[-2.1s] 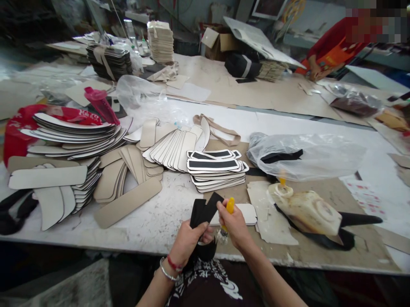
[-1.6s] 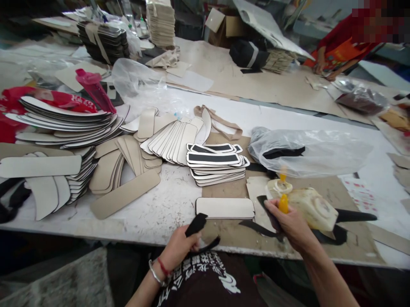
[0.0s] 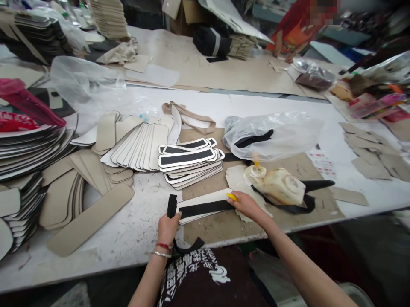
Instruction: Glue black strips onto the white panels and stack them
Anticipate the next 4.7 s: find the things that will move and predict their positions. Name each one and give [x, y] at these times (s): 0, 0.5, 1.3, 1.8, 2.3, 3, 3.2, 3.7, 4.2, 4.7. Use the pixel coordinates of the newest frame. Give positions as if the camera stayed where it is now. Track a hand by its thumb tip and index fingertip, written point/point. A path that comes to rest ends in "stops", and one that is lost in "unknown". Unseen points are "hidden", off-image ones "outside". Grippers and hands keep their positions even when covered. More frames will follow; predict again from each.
yellow glue brush: [233, 197] [228, 192] [226, 191] [226, 192] [226, 191] [237, 193] [241, 196] [241, 199] [251, 205] [247, 213]
bunch of black strips: [172, 208] [173, 207] [174, 206] [174, 207] [174, 206] [174, 209] [172, 210] [161, 213] [161, 216] [155, 217]
black strip: [205, 208] [204, 205] [204, 205] [204, 204] [204, 204] [207, 202] [207, 203] [207, 207] [207, 213] [201, 218]
white panel: [205, 207] [205, 207] [205, 207] [205, 207] [205, 207] [208, 202] [208, 203] [207, 208] [206, 215] [201, 220]
left hand: [180, 212]/[179, 218] [183, 212]/[178, 220] [183, 211]/[179, 220] [182, 211]/[180, 219] [181, 210]/[180, 217] [181, 211]/[180, 217] [179, 213]/[176, 214] [174, 216]/[171, 213] [173, 219]/[171, 215] [165, 219]/[165, 213]
right hand: [229, 199]/[231, 201] [225, 194]/[230, 193] [225, 194]/[229, 193] [224, 193]/[228, 193] [224, 193]/[229, 194] [234, 191]/[233, 190] [236, 193]/[235, 191] [236, 196]/[236, 195] [241, 203]/[242, 206] [237, 210]/[240, 215]

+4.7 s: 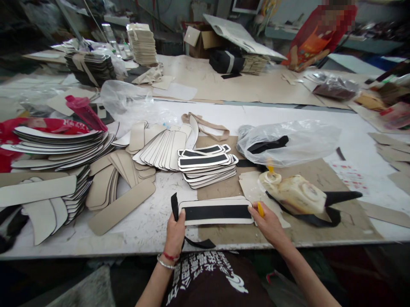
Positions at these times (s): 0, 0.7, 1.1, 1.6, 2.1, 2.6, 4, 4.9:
yellow glue brush: [261, 211] [256, 216] [253, 218] [253, 217] [254, 219] hidden [260, 220] [264, 218]
bunch of black strips: [175, 208] [171, 211] [165, 212] [167, 213] [167, 214] [165, 214] [172, 211] [182, 208]
black strip: [217, 212] [214, 217] [209, 218] [209, 217] [209, 219] [212, 219] stops
white panel: [217, 212] [213, 217] [209, 218] [209, 218] [209, 219] [213, 219] [214, 219] [217, 218]
left hand: [184, 210]/[183, 207] [179, 213]/[178, 209] [176, 213]/[174, 210] [179, 215]/[175, 210] [181, 214]/[178, 211] [182, 214]/[183, 212] [186, 215]/[185, 215] [194, 211]/[192, 209]
right hand: [251, 208]/[254, 213] [246, 213]/[249, 218] [244, 215]/[247, 220] [239, 213]/[243, 217] [242, 215]/[244, 221] unknown

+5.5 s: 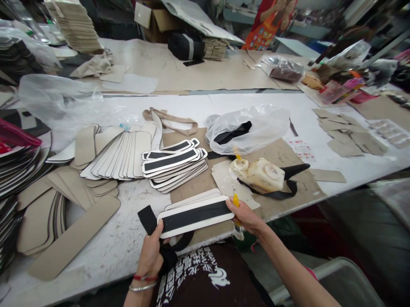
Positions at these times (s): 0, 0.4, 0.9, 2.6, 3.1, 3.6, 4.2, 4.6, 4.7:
yellow glue brush: [237, 208] [235, 207] [218, 168] [264, 171] [191, 216] [214, 204] [216, 209] [198, 220] [190, 226]
bunch of black strips: [148, 221] [152, 222] [132, 167] [161, 218] stops
black strip: [195, 216] [198, 217] [180, 169] [168, 150] stops
white panel: [195, 216] [198, 217] [180, 169] [168, 150] stops
left hand: [165, 222]/[167, 222] [165, 226]/[165, 233] [147, 169]/[141, 179] [168, 221]/[167, 230] [167, 225]/[166, 232] unknown
right hand: [227, 202]/[226, 208] [223, 198]/[228, 205] [213, 156]/[211, 168] [257, 168]/[257, 170] [189, 212]/[190, 213] [211, 203]/[211, 204] [215, 207]/[211, 206] [198, 218]/[194, 218] [191, 223]/[187, 224]

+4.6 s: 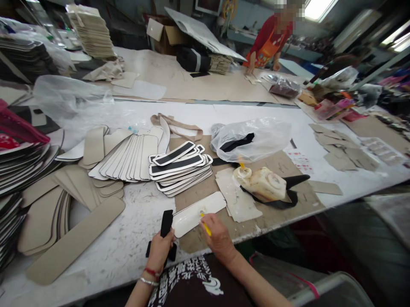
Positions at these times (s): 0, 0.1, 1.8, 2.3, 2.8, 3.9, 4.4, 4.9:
yellow glue brush: [206, 225] [199, 231] [236, 199] [182, 216] [179, 217] [218, 198] stops
bunch of black strips: [167, 224] [166, 225] [180, 241] [155, 228] [163, 223] [165, 220] stops
black strip: hidden hidden [230, 187] [181, 224] [180, 223] [196, 212] stops
left hand: [176, 229]/[174, 238] [175, 229]/[173, 237] [186, 248]/[184, 253] [166, 227]/[166, 235] [169, 225]/[170, 232] [172, 224]/[170, 229] stops
right hand: [205, 223]/[201, 223] [199, 228]/[195, 228] [226, 188]/[227, 191] [178, 221]/[183, 222] [178, 218]/[182, 220] [215, 198]/[219, 198] stops

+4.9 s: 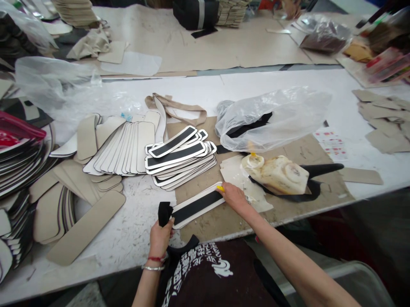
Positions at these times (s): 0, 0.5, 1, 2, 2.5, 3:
yellow glue brush: [221, 189] [231, 186] [230, 198] [232, 210] [232, 201] [223, 173]
bunch of black strips: [165, 214] [165, 214] [167, 215] [138, 224] [133, 214] [134, 171]
black strip: [197, 206] [200, 205] [200, 206] [186, 212] [186, 203] [185, 166]
white panel: [197, 206] [199, 206] [198, 209] [178, 220] [179, 207] [182, 163]
left hand: [174, 219]/[171, 223] [173, 218]/[171, 224] [173, 219]/[172, 222] [153, 225]/[152, 228] [150, 214]/[153, 211] [148, 173]/[149, 178]
right hand: [218, 190]/[222, 189] [227, 186]/[233, 187] [228, 197]/[227, 193] [220, 200]/[224, 204] [220, 189]/[225, 194] [224, 153]/[221, 164]

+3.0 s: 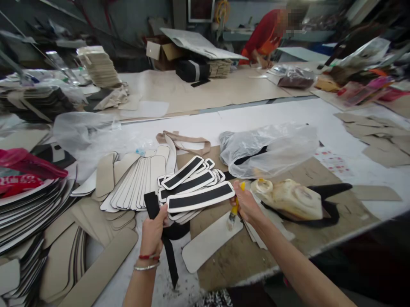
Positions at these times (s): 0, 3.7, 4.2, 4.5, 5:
yellow glue brush: [237, 203] [283, 182] [305, 201] [312, 209] [223, 250]
bunch of black strips: [152, 206] hidden hidden hidden [175, 250]
black strip: [201, 198] hidden hidden hidden [184, 182]
white panel: [201, 198] hidden hidden hidden [184, 182]
right hand: [236, 184]/[234, 194] [287, 186]/[285, 183] [312, 198]/[306, 198] [320, 205]/[313, 205] [225, 247]/[224, 244]

